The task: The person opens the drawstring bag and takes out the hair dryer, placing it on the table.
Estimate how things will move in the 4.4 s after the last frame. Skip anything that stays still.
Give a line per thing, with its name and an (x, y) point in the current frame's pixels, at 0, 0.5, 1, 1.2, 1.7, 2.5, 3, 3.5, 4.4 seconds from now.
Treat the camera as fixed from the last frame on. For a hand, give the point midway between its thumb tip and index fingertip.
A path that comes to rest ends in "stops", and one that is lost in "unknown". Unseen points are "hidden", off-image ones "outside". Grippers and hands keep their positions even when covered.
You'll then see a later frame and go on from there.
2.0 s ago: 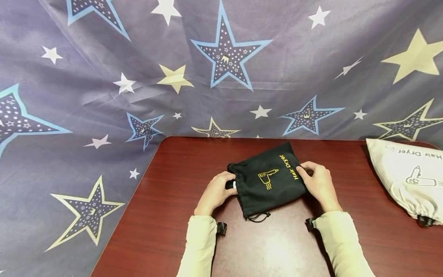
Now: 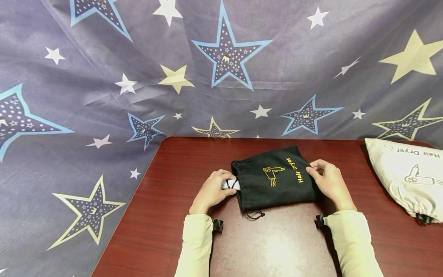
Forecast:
black drawstring bag: (273, 178) (276, 178) (277, 178) (276, 178) (276, 178) (277, 178) (281, 181) stops
white hair dryer with black cord: (234, 185) (234, 185) (234, 186) (233, 185) (235, 185) (235, 189) (237, 193) (237, 193) (233, 194)
left hand: (230, 184) (227, 185) (225, 185) (230, 184) (235, 185) (228, 189) (223, 190) (228, 189) (221, 189)
right hand: (301, 167) (304, 167) (304, 167) (302, 166) (303, 167) (307, 167) (311, 167) (309, 169) (313, 167)

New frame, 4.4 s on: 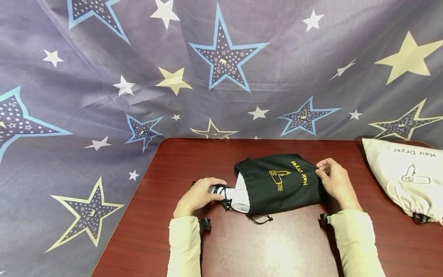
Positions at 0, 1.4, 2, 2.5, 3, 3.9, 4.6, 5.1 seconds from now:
black drawstring bag: (281, 183) (286, 182) (286, 182) (289, 182) (290, 181) (287, 183) (287, 183) (282, 184)
white hair dryer with black cord: (232, 195) (224, 198) (224, 197) (224, 198) (222, 195) (219, 186) (219, 184) (211, 179)
left hand: (220, 190) (210, 193) (211, 193) (210, 193) (208, 193) (206, 190) (201, 191) (199, 190)
right hand: (311, 167) (315, 168) (291, 169) (284, 178) (286, 181) (284, 182) (269, 182) (264, 189)

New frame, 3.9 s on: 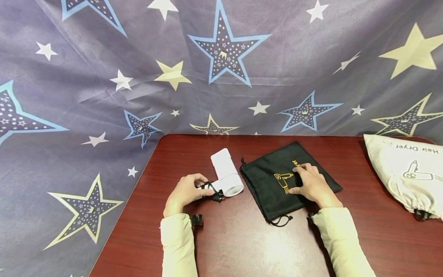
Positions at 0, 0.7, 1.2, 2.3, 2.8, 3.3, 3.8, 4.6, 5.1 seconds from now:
black drawstring bag: (288, 180) (288, 180) (283, 181) (267, 181) (259, 180) (253, 178) stops
white hair dryer with black cord: (219, 183) (219, 181) (211, 176) (213, 167) (212, 166) (209, 162) stops
left hand: (206, 187) (201, 188) (199, 187) (204, 178) (204, 171) (202, 166) (202, 165) (222, 166) (248, 169)
right hand: (284, 179) (269, 178) (264, 185) (253, 186) (250, 189) (245, 188) (242, 186) (257, 183) (277, 183)

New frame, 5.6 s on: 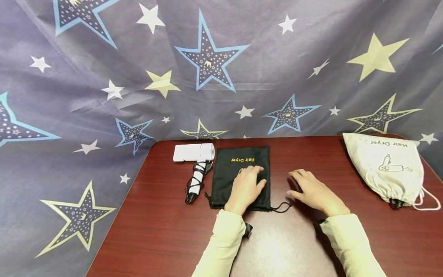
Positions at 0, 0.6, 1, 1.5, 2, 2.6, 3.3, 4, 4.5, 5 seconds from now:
left hand: (258, 174) (290, 179) (309, 181) (335, 184) (356, 184) (377, 182) (384, 187) (380, 194) (381, 193) (377, 193)
right hand: (281, 181) (307, 178) (325, 177) (355, 172) (380, 171) (389, 173) (385, 177) (387, 179) (385, 179) (381, 181)

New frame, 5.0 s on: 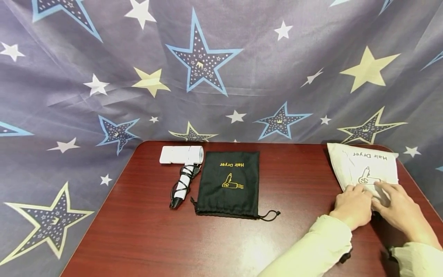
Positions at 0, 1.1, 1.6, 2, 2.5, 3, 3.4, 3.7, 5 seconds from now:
white drawstring bag: (364, 175) (351, 176) (342, 177) (336, 177) (329, 176) (321, 177) (317, 177) (312, 177) (294, 176)
left hand: (363, 203) (348, 204) (340, 204) (334, 203) (327, 203) (320, 204) (316, 203) (311, 203) (291, 203)
right hand: (368, 191) (352, 193) (344, 193) (338, 192) (329, 191) (323, 192) (318, 191) (314, 192) (293, 193)

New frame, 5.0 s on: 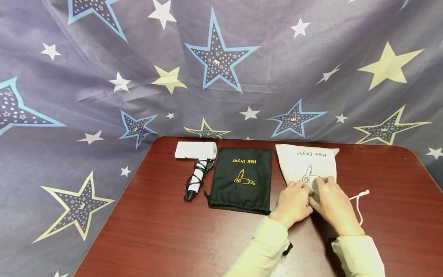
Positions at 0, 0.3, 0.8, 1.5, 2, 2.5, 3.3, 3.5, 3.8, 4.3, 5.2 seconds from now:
white drawstring bag: (307, 174) (303, 173) (297, 172) stops
left hand: (303, 201) (299, 201) (293, 199) (291, 198) (292, 198) (293, 198) (294, 193) stops
right hand: (306, 190) (302, 190) (296, 189) (295, 190) (300, 196) (301, 194) stops

